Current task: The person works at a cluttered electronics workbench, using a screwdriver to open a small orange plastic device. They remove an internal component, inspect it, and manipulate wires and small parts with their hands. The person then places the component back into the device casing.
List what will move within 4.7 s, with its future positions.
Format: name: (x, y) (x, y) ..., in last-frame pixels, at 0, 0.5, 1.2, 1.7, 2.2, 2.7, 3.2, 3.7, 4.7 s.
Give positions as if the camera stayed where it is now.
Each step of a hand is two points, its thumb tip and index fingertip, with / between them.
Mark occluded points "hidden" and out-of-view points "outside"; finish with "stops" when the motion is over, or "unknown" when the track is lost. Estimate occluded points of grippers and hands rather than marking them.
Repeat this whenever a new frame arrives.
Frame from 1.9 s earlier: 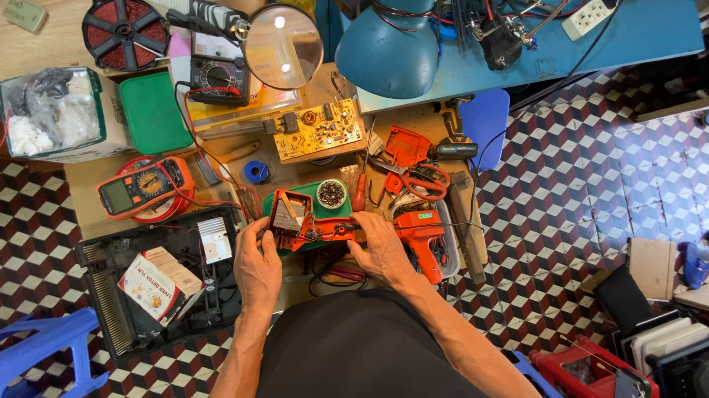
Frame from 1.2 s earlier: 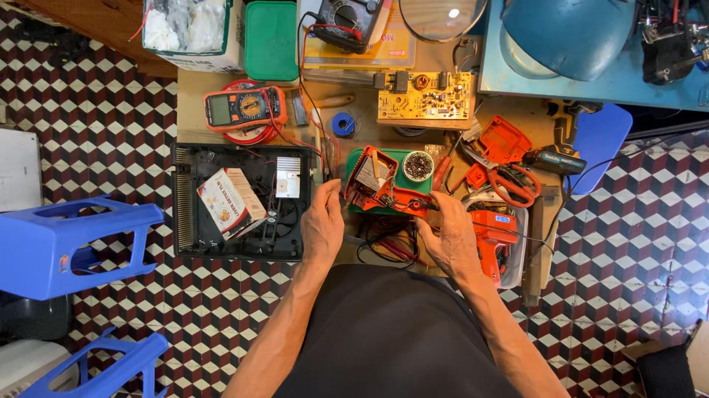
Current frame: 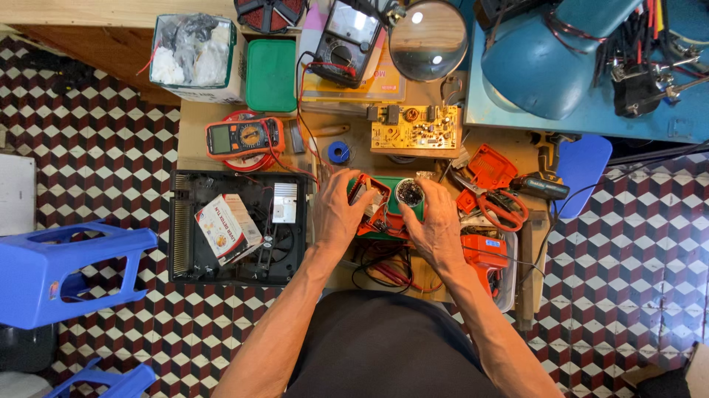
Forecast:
small round tin of solder flux: (410, 192) (410, 192) (410, 192) (410, 192) (410, 192) (412, 182) (567, 130) (582, 96) (582, 96)
small wooden stick: (368, 187) hidden hidden hidden hidden (321, 137) (321, 160) hidden hidden
left hand: (374, 193)/(354, 172) (367, 188)/(360, 181) (369, 145)/(370, 132) (403, 128)/(402, 127) (386, 117)/(386, 116) (336, 176)/(327, 161) (330, 193)/(317, 177) (342, 214)/(332, 199) (347, 220)/(336, 202)
right hand: (402, 208)/(418, 179) (412, 215)/(430, 187) (427, 217)/(444, 195) (460, 233)/(480, 214) (451, 217)/(468, 194) (413, 200)/(417, 164) (548, 133)/(585, 113) (572, 120)/(596, 99) (424, 231)/(427, 209)

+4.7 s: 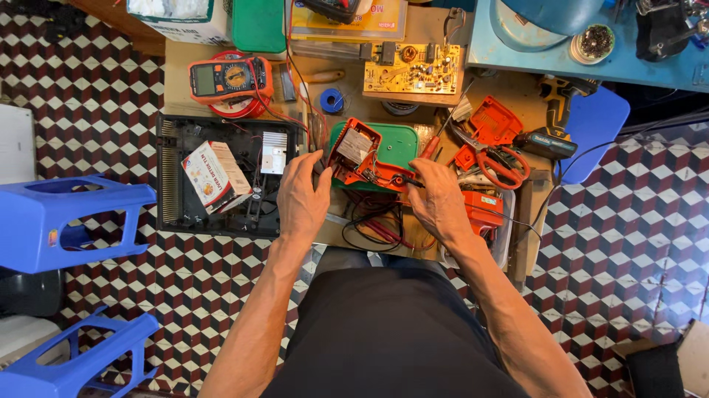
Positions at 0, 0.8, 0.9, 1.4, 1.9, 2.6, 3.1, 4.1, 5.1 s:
metal transformer with copper coil and prongs: (354, 146) (353, 149) (354, 149) (353, 147) (355, 146) (353, 144) (346, 141) stops
left hand: (329, 171)/(318, 152) (365, 164)/(337, 138) (365, 165)/(339, 139) (365, 159)/(340, 140) (364, 160)/(341, 138) (362, 159)/(339, 140) (354, 154)/(332, 135) stops
right hand: (411, 189)/(415, 164) (393, 197)/(399, 164) (391, 197)/(396, 164) (390, 192)/(390, 165) (389, 191)/(390, 164) (392, 191)/(392, 163) (407, 188)/(414, 161) (398, 183)/(402, 168) (402, 184)/(402, 175)

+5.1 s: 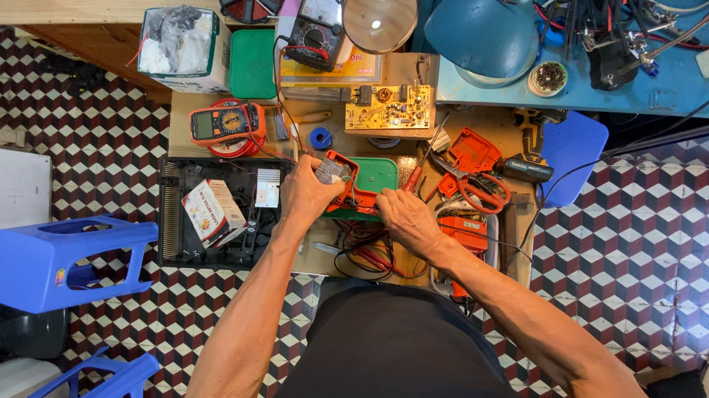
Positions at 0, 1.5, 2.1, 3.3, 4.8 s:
orange plastic soldering gun casing half: (354, 193) (339, 190) stops
metal transformer with copper coil and prongs: (329, 171) (381, 214) (408, 216) (424, 195) (417, 190)
left hand: (341, 183)/(319, 167) (385, 203)/(376, 215) (419, 217)/(391, 211) (430, 208)/(417, 188) (428, 210)/(417, 174)
right hand: (387, 211)/(386, 202) (404, 235)/(398, 204) (438, 216)/(425, 205) (443, 201)/(440, 192) (433, 208)/(438, 195)

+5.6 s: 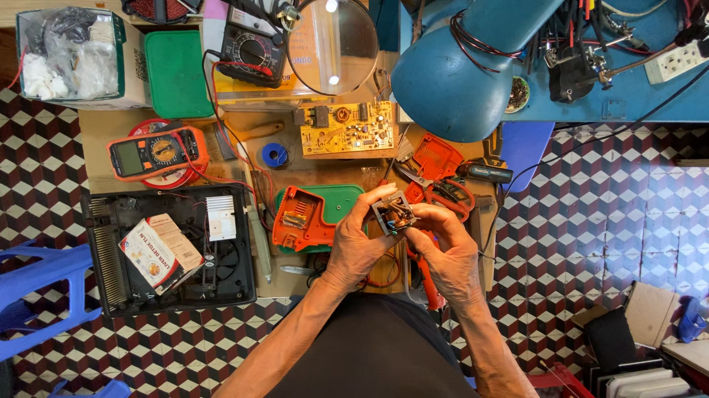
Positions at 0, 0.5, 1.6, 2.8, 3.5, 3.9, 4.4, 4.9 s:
right hand: (410, 236)/(415, 212) (413, 234)/(418, 213) (420, 222)/(416, 211) (409, 223)/(413, 207) stops

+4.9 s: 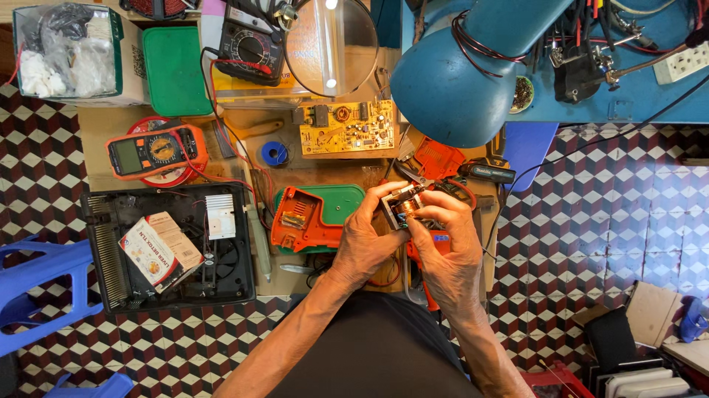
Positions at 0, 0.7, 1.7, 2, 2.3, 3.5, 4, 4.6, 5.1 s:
left hand: (417, 229)/(403, 184) (411, 225)/(402, 190) (408, 228)/(401, 192) (409, 230)/(401, 192) (410, 231)/(402, 195) (410, 233)/(396, 188) (407, 227)/(392, 180) stops
right hand: (411, 225)/(418, 213) (420, 214)/(416, 198) (411, 220)/(410, 201) (411, 222)/(408, 202) (411, 223)/(409, 203) (415, 228)/(415, 215) stops

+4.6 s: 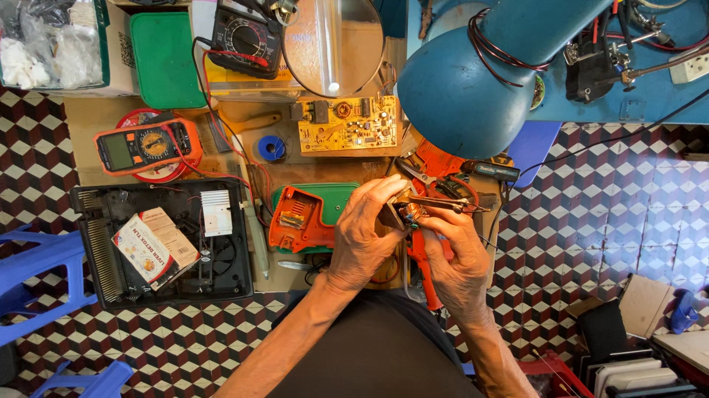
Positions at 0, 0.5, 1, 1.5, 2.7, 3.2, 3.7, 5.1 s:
left hand: (409, 224)/(403, 182) (408, 223)/(404, 181) (405, 225)/(404, 179) (407, 221)/(396, 176) (410, 224)/(392, 182) (400, 219)/(393, 194) (399, 217)/(397, 198) (403, 228)/(393, 188)
right hand: (425, 233)/(424, 218) (423, 232)/(423, 218) (424, 232)/(423, 217) (424, 228)/(431, 202) (421, 215)/(420, 197) (413, 211)/(410, 193) (415, 209)/(412, 192) (414, 213)/(410, 199)

